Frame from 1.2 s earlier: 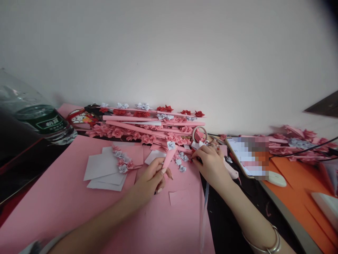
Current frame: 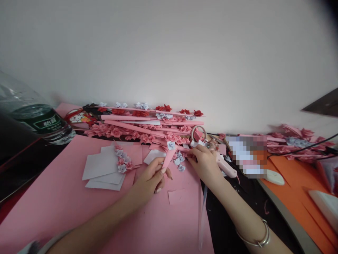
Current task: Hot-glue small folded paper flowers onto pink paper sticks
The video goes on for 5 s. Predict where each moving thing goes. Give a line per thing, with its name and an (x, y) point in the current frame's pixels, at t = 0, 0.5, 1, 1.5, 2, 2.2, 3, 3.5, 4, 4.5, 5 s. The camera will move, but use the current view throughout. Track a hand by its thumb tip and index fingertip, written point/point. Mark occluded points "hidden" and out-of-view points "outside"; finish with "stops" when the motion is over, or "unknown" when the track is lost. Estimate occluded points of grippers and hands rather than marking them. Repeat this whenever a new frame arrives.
pink rolled paper stick: (168, 161) (162, 158) (166, 163) (168, 166) (168, 165) (168, 164) (173, 168) (175, 170) (175, 171) (175, 170) (169, 162)
left hand: (166, 169)/(169, 169) (168, 166)/(168, 171) (173, 171)/(170, 179) (171, 175)/(170, 184) (172, 174)/(165, 183) (173, 173)/(165, 182) (173, 176)/(178, 177) (176, 178)/(178, 184) (178, 178)/(178, 186) (177, 178)/(177, 185) (173, 170)/(173, 174)
right hand: (190, 155)/(188, 156) (184, 167)/(179, 166) (180, 174)/(175, 173) (178, 180)/(173, 178) (178, 180)/(172, 178) (178, 178)/(172, 179) (195, 163)/(192, 163) (195, 163)/(191, 164) (193, 163)/(190, 165) (196, 159)/(194, 161) (200, 156)/(197, 157)

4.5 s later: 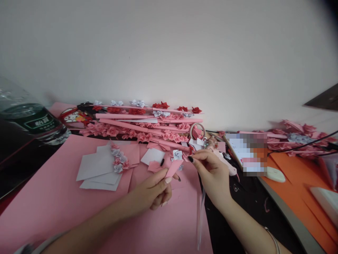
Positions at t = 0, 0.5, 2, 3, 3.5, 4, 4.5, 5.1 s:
pink rolled paper stick: (173, 169) (166, 161) (159, 156) (165, 159) hidden hidden hidden (172, 170)
small white paper flower: hidden hidden (178, 162) (173, 170) (186, 157) (185, 157) (184, 157) (183, 157)
left hand: (174, 177)/(175, 184) (170, 169)/(171, 173) (164, 163)/(165, 169) (168, 168)/(168, 177) unknown
right hand: (194, 157)/(192, 159) (198, 154)/(195, 156) (186, 162)/(182, 160) (181, 170)/(176, 173) (195, 160)/(190, 161) (194, 161)/(188, 162) stops

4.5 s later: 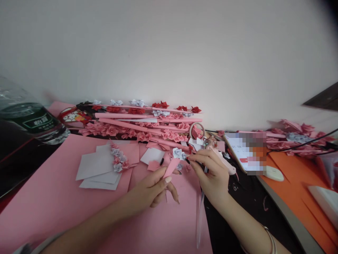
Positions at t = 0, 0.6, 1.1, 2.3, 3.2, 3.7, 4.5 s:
pink rolled paper stick: hidden (171, 169) hidden (166, 160) (167, 162) (167, 164) (168, 167)
pink hot glue gun: (221, 158) (221, 158) (221, 158) (214, 152) (209, 166) (205, 179) (204, 174)
small white paper flower: (183, 156) (182, 157) hidden (175, 148) (177, 150) stops
right hand: (193, 159)/(188, 159) (193, 159)/(186, 160) (191, 160)/(186, 158) (218, 160)/(222, 148) unknown

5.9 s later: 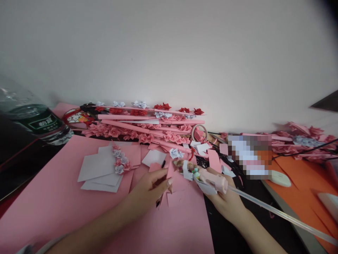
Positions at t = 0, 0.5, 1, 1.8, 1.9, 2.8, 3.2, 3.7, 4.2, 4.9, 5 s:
pink rolled paper stick: (171, 170) (171, 171) (170, 172) (170, 172) (170, 172) (171, 172) (170, 170) (169, 167) (162, 161) (164, 163) (164, 163)
pink hot glue gun: (205, 177) (204, 177) (203, 178) (204, 177) (204, 177) (205, 176) (209, 176) (205, 174) (218, 155) (216, 150) (222, 161)
small white paper flower: (180, 155) (180, 155) (180, 156) (180, 155) (180, 155) (181, 156) (180, 155) (177, 152) (167, 144) (170, 146) (171, 147)
left hand: (173, 179)/(167, 190) (173, 180)/(167, 190) (174, 180)/(168, 191) (173, 180)/(167, 191) (173, 179)/(167, 191) (173, 181)/(168, 193) (174, 179)/(170, 192) (174, 176)/(169, 189) (167, 168)/(165, 179) (169, 170)/(170, 173) (170, 170)/(170, 175)
right hand: (199, 182)/(202, 188) (200, 184)/(203, 189) (200, 183)/(201, 188) (200, 182)/(201, 187) (200, 183)/(202, 189) (200, 181)/(204, 189) (203, 181)/(205, 189) (202, 181)/(205, 189) (219, 166)/(219, 151) (211, 163)/(206, 157) (198, 166)/(193, 160)

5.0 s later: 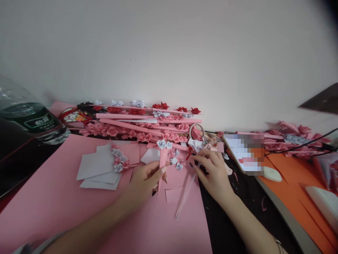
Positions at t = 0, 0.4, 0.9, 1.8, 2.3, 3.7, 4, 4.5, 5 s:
pink rolled paper stick: (163, 161) (163, 161) (166, 166) (167, 166) (169, 169) stops
small white paper flower: (169, 145) (169, 146) (173, 149) (175, 150) (176, 153) (179, 156) (180, 156) (178, 154) (175, 152)
small pink paper flower: (182, 157) (185, 161) (174, 171) (179, 166) (173, 160) (173, 163) (173, 163) (168, 161) (166, 162)
left hand: (168, 167)/(169, 172) (169, 168)/(167, 178) (176, 173)/(168, 183) (173, 174)/(170, 184) (172, 177)/(168, 188) (171, 180)/(167, 189) (172, 180)/(169, 190) (173, 178)/(170, 185) (176, 177)/(172, 185)
right hand: (196, 163)/(191, 157) (193, 161)/(187, 162) (184, 175)/(177, 171) (190, 166)/(183, 167) (182, 162)/(175, 162) (180, 166)/(175, 163) (182, 164)/(176, 165) (188, 163)/(184, 161) (181, 177)/(183, 180)

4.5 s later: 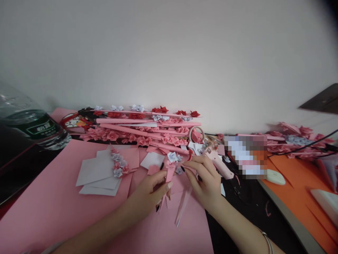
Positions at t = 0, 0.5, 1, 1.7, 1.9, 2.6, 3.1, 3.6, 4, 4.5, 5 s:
pink rolled paper stick: (170, 174) (170, 175) (171, 176) (168, 183) (167, 184) (167, 176) (162, 172) (159, 165) (160, 166) (163, 169) (164, 169)
pink hot glue gun: (218, 161) (218, 161) (218, 161) (218, 161) (218, 161) (218, 161) (214, 155) (222, 146) (222, 159) (198, 172) (198, 171)
small white paper flower: (177, 158) (174, 156) (174, 156) (166, 161) (165, 162) (164, 156) (168, 153) (167, 150) (169, 151) (173, 154) (173, 154)
small pink paper flower: (167, 165) (166, 167) (167, 166) (161, 171) (161, 172) (160, 167) (162, 161) (160, 157) (161, 157) (165, 160) (165, 161)
left hand: (173, 183)/(170, 190) (176, 181)/(172, 190) (172, 181)/(167, 193) (167, 171)/(167, 163) (167, 171)/(167, 163) (173, 179)/(171, 177) (168, 170)/(164, 178) (165, 167)/(160, 176) (167, 168)/(160, 177) (170, 172)/(166, 180) (170, 171)/(167, 180)
right hand: (188, 167)/(183, 165) (181, 181)/(183, 184) (175, 192)/(182, 206) (171, 198)/(182, 207) (172, 199)/(182, 209) (176, 190)/(178, 201) (216, 164)/(222, 154) (223, 158)/(226, 145) (211, 165)/(207, 159) (194, 180)/(187, 179) (195, 180)/(187, 177)

